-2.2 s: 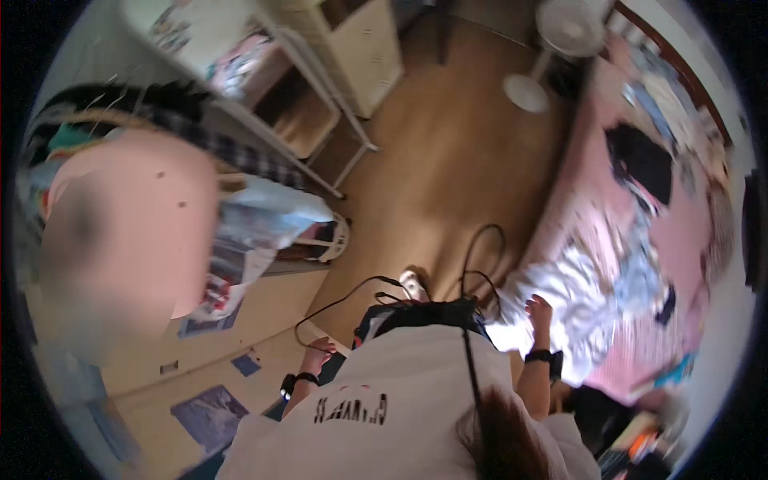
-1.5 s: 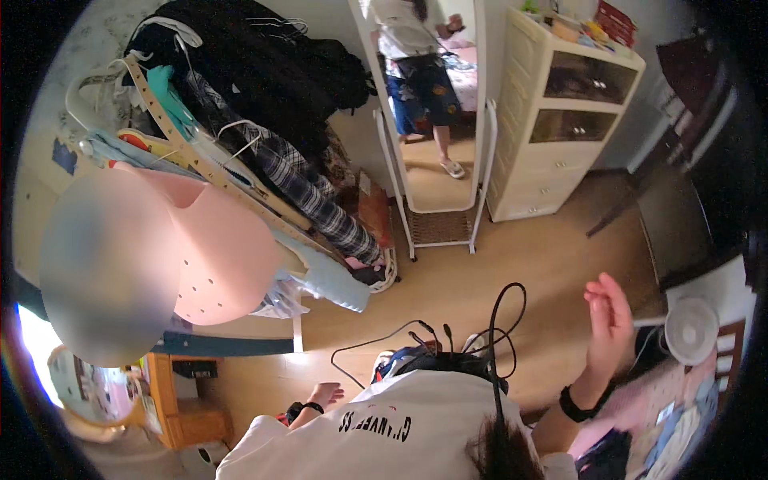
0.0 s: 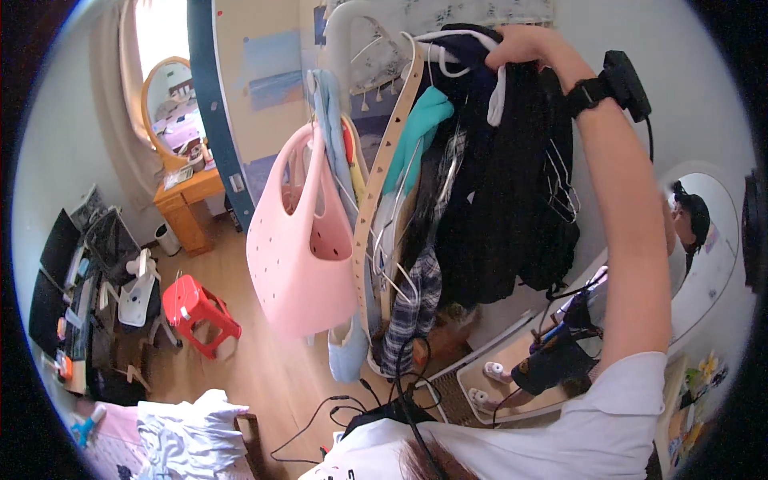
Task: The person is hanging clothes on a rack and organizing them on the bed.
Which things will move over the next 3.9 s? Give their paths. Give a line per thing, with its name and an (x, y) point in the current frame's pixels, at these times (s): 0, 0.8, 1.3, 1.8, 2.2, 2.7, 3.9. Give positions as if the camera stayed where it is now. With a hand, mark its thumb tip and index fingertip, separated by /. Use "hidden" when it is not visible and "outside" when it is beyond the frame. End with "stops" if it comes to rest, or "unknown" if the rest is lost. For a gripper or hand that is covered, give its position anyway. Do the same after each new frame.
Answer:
bundle of black, navy and white clothes: (498, 150) (530, 106) (514, 104) (497, 105) (517, 105) (507, 113) (413, 90)
beige bag with teal handles on a hanger: (396, 204) (396, 204) (437, 220) (412, 207) (412, 236) (421, 218) hidden
left hand: (278, 445)/(281, 448) (201, 412)/(196, 398) (477, 167)/(443, 145) (416, 117)/(395, 88) (428, 144)/(416, 122) (467, 30)/(448, 44) outside
right hand: (492, 62)/(501, 54) outside outside (563, 0)/(559, 19) outside outside (478, 41)/(476, 26)

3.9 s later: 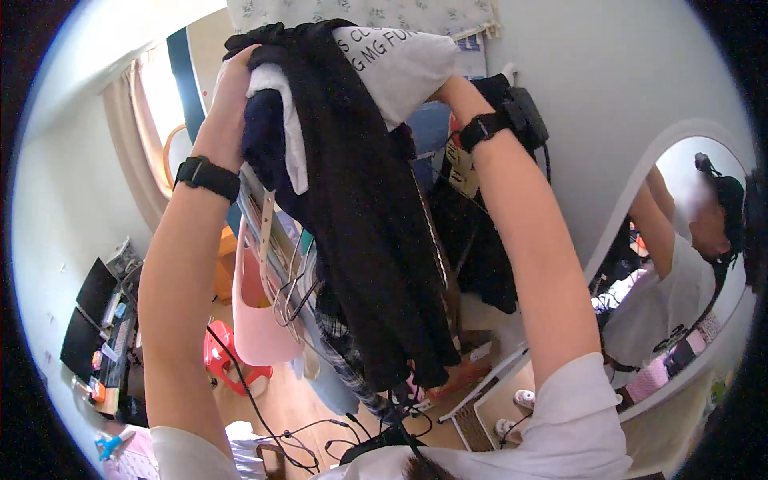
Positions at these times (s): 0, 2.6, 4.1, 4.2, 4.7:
bundle of black, navy and white clothes: (342, 150) outside stops
black trousers: (480, 180) hidden (515, 177) (513, 172) (527, 111)

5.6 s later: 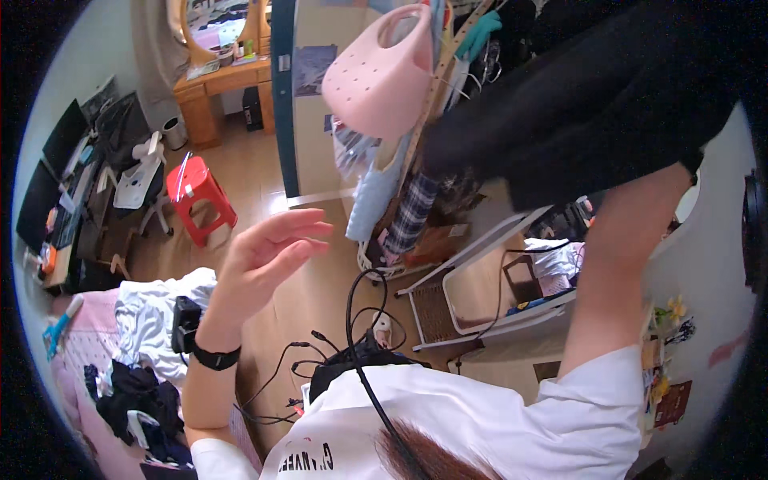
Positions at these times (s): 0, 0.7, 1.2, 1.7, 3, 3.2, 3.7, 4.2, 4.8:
black trousers: (588, 114) (314, 307) (112, 401) (163, 463) stops
black garment with white trim: (499, 42) (499, 42) (499, 42) (499, 42) (499, 42) (499, 42) (508, 52) (543, 11) (401, 98)
left hand: (308, 242)/(323, 215) (268, 287)/(272, 273) unknown
right hand: (623, 156)/(625, 137) (261, 289)/(243, 270) (292, 265)/(281, 258) (344, 273)/(338, 265) (539, 64)/(541, 58) (548, 68)/(554, 63) (507, 20)/(509, 3) outside (434, 36)/outside

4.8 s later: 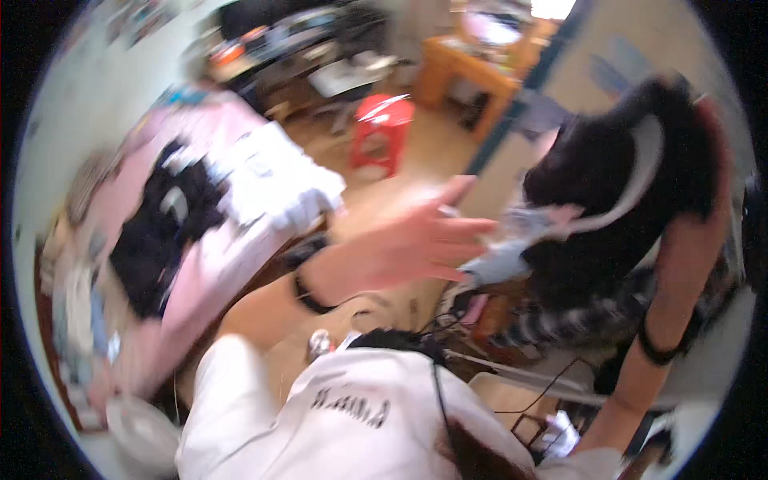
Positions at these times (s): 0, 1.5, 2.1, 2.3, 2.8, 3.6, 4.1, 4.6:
black garment with white trim: (618, 192) (166, 218) stops
white wire hanger: hidden (670, 242) (680, 287) (675, 277) (462, 262) (366, 234) (259, 253) (206, 268)
beige bag with teal handles on a hanger: (665, 228) (665, 228) (665, 228) (665, 228) (665, 228) (635, 230) (637, 250) (569, 364)
left hand: (416, 196)/(468, 184) (260, 147)/(269, 136) (434, 182)/(444, 169) (518, 246)/(526, 180) (441, 143)/(444, 196) (352, 157)/(371, 150) (237, 196)/(246, 191) (166, 228)/(174, 223)
right hand: (673, 161)/(690, 101) (691, 223)/(684, 230) (712, 267)/(711, 251) (680, 287)/(684, 265) (606, 257)/(619, 237) (684, 207)/(693, 208) (706, 282)/(722, 265) (637, 398)/(652, 387)

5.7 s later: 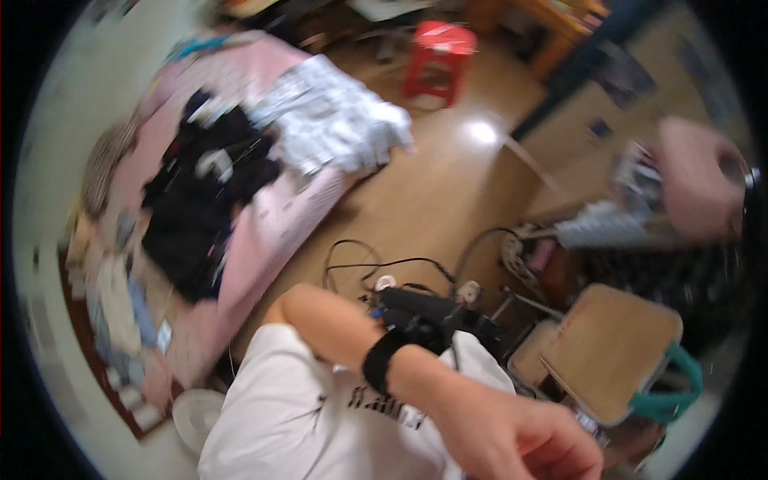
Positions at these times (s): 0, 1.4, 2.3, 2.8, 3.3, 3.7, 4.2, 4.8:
beige bag with teal handles on a hanger: (614, 354) (649, 340) (685, 338) (680, 350) (648, 385) (660, 387) (690, 377) (719, 336)
dark plaid shirt: hidden (705, 275) (738, 259) stops
left hand: outside (713, 265)/(717, 267) (709, 313)/(719, 315) (696, 342)/(700, 338) (730, 332)/(730, 322) (738, 278)/(737, 275) (739, 289)/(740, 288) (736, 284)/(739, 284)
right hand: (655, 394)/(663, 386) (654, 374)/(658, 362) (689, 335)/(693, 327) (676, 362)/(688, 364) (647, 418)/(654, 418) (657, 419)/(663, 422) (689, 402)/(692, 411) unknown

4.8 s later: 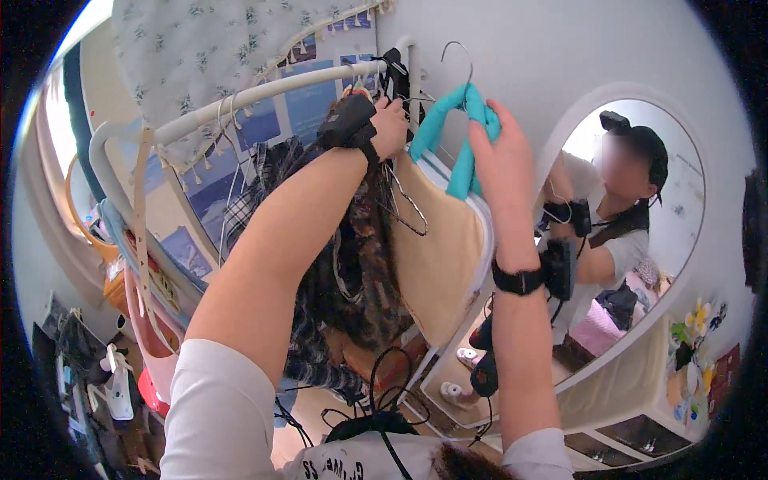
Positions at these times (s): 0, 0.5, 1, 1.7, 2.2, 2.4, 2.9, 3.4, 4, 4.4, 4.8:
beige bag with teal handles on a hanger: (442, 234) (438, 195) (444, 210) (450, 208) (456, 204) (456, 199) (460, 211) (454, 196) (461, 207) (468, 203) (471, 204)
brown patterned fuzzy garment: (362, 258) (362, 258) (362, 258) (362, 258) (362, 258) (362, 258) (345, 196) (320, 199) (312, 195) (321, 199) (303, 193)
left hand: (392, 138)/(396, 128) (391, 160)/(387, 154) (353, 139)/(332, 138) (299, 288)/(301, 263) (411, 270)/(405, 269) (403, 239)/(401, 230) (398, 236)/(401, 223) (377, 229)/(375, 230) (381, 192)/(373, 175) (388, 225)/(383, 218) (382, 238)/(379, 233)
right hand: (476, 126)/(495, 109) (431, 60)/(437, 50) (424, 75)/(443, 58) (475, 244)/(487, 224) (495, 220)/(501, 196) (494, 230)/(505, 208) (488, 252)/(498, 226) (496, 247)/(500, 215) (498, 265)/(509, 234) (501, 260)/(516, 236) (504, 260)/(517, 233)

